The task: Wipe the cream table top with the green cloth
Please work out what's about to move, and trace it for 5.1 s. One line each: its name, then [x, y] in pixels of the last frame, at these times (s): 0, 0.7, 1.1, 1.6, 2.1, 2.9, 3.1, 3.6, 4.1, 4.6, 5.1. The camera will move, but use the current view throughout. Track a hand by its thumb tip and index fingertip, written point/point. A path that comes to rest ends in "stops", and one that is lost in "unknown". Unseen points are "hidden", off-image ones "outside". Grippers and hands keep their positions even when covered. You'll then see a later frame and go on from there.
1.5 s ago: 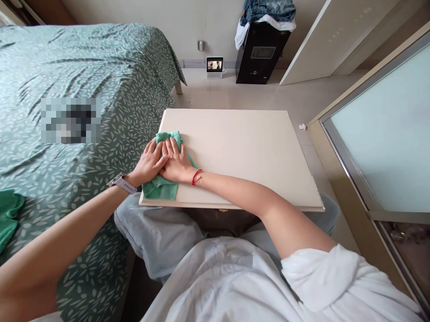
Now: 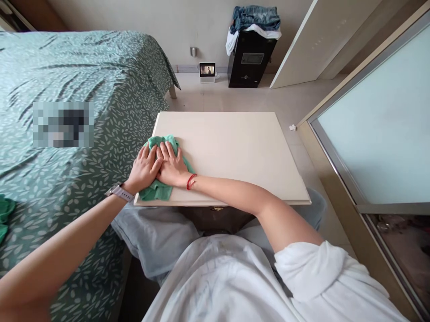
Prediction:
green cleaning cloth: [162, 167] [170, 168] [174, 132] [174, 127] [183, 173] [193, 147] [193, 135] [194, 125] [198, 150] [212, 184] [212, 156]
left hand: [161, 158]/[159, 146] [176, 157]/[171, 145] [179, 121]/[179, 115] [179, 117]/[178, 111] [190, 164]/[185, 151] [201, 136]/[198, 126] [201, 124]/[199, 117] [200, 114]/[199, 108] [205, 141]/[201, 130] [218, 187]/[211, 168] [222, 145]/[215, 135]
right hand: [155, 166]/[156, 148] [169, 169]/[167, 148] [172, 129]/[175, 115] [174, 124]/[176, 112] [183, 173]/[182, 154] [193, 145]/[193, 129] [192, 133]/[193, 118] [194, 122]/[194, 110] [199, 148]/[198, 133] [210, 196]/[208, 172] [213, 155]/[210, 137]

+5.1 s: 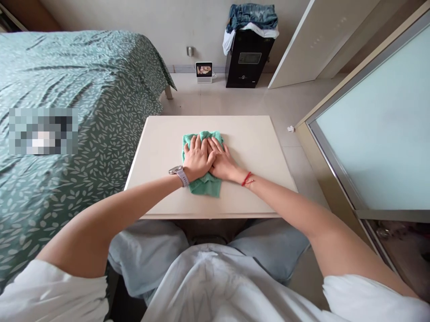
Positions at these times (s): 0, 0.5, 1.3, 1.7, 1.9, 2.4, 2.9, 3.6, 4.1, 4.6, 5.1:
green cleaning cloth: [203, 163] [205, 132] [207, 150] [213, 186] [214, 186] [218, 158] [218, 134] [220, 146] [227, 194] [231, 162] [230, 133]
left hand: [213, 151]/[207, 140] [212, 121]/[210, 114] [213, 141]/[209, 130] [222, 176]/[214, 160] [224, 181]/[216, 165] [226, 146]/[220, 135] [223, 122]/[222, 116] [224, 137]/[220, 127] [236, 198]/[230, 177] [240, 150]/[234, 139] [236, 122]/[233, 116]
right hand: [204, 162]/[202, 142] [203, 130]/[205, 115] [208, 148]/[207, 133] [214, 183]/[212, 165] [216, 179]/[214, 167] [218, 147]/[217, 134] [219, 124]/[218, 114] [219, 137]/[218, 126] [227, 195]/[224, 175] [232, 151]/[230, 137] [231, 123]/[229, 115]

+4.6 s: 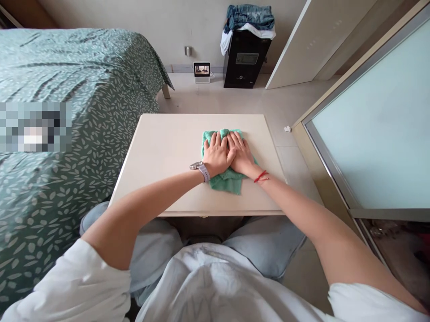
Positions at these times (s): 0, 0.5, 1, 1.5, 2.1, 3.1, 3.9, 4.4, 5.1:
green cleaning cloth: [224, 160] [225, 132] [223, 135] [231, 181] [239, 177] [240, 131] [252, 184] [252, 168] [248, 131]
left hand: [233, 148]/[227, 137] [230, 120]/[227, 115] [230, 125]/[226, 117] [240, 175]/[233, 157] [252, 167]/[241, 152] [248, 121]/[243, 113] [264, 178]/[254, 159] [263, 159]/[253, 144] [260, 118]/[254, 113]
right hand: [226, 149]/[225, 136] [225, 122]/[224, 114] [225, 126]/[224, 117] [233, 172]/[230, 156] [240, 167]/[236, 150] [240, 123]/[239, 114] [254, 174]/[250, 158] [252, 158]/[250, 143] [250, 122]/[250, 113]

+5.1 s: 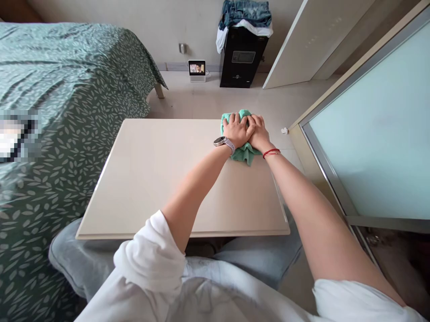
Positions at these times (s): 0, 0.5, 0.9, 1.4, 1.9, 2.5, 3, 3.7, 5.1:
green cleaning cloth: [241, 137] [249, 161] [260, 200] [252, 213] [237, 155] [233, 139] [228, 162] [216, 199] [205, 160]
left hand: [252, 124]/[248, 119] [264, 155]/[260, 142] [279, 202]/[276, 180] [263, 231]/[259, 200] [243, 147]/[239, 134] [239, 130]/[234, 118] [235, 155]/[230, 139] [224, 196]/[218, 172] [210, 152]/[207, 138]
right hand: [243, 127]/[243, 118] [254, 152]/[258, 140] [267, 193]/[272, 176] [251, 218]/[252, 193] [237, 146]/[238, 132] [233, 130]/[232, 116] [229, 153]/[229, 137] [214, 191]/[215, 170] [206, 151]/[206, 136]

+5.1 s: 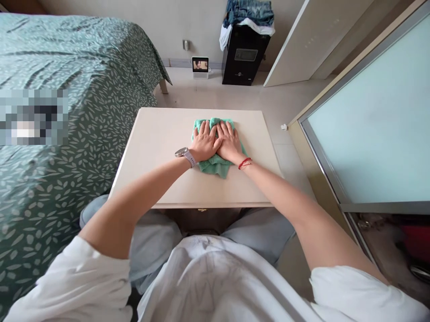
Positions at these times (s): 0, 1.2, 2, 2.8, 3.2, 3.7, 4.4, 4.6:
green cleaning cloth: [214, 147] [195, 131] [194, 139] [181, 172] [175, 137] [174, 126] [166, 175] [161, 183]
left hand: [220, 138]/[216, 127] [200, 119]/[197, 112] [197, 131]/[195, 121] [193, 162]/[183, 147] [184, 125]/[181, 119] [184, 115]/[180, 108] [174, 167]/[165, 152] [171, 179]/[162, 161]
right hand: [216, 138]/[215, 125] [195, 120]/[195, 111] [194, 131]/[195, 119] [178, 163]/[180, 146] [174, 129]/[176, 116] [174, 118]/[176, 107] [163, 167]/[164, 150] [157, 178]/[159, 160]

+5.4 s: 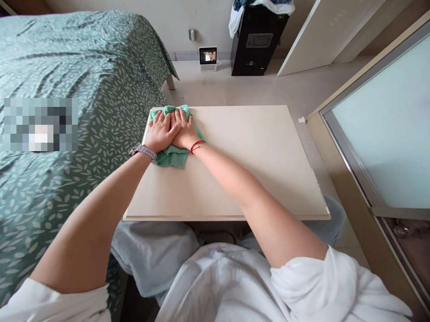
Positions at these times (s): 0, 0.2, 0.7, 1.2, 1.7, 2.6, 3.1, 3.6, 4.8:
green cleaning cloth: [172, 136] [171, 131] [170, 132] [165, 172] [161, 184] [163, 127] [159, 139] [152, 180] [163, 135]
left hand: [180, 121]/[176, 114] [179, 116]/[175, 109] [178, 120]/[173, 111] [172, 161]/[165, 146] [166, 176]/[157, 158] [164, 110]/[164, 109] [161, 127]/[158, 119] [150, 170]/[142, 154] [166, 119]/[160, 113]
right hand: [171, 127]/[170, 113] [170, 122]/[170, 109] [170, 124]/[171, 111] [163, 166]/[164, 145] [153, 179]/[152, 158] [158, 116]/[157, 105] [153, 131]/[152, 117] [141, 175]/[137, 156] [158, 128]/[155, 113]

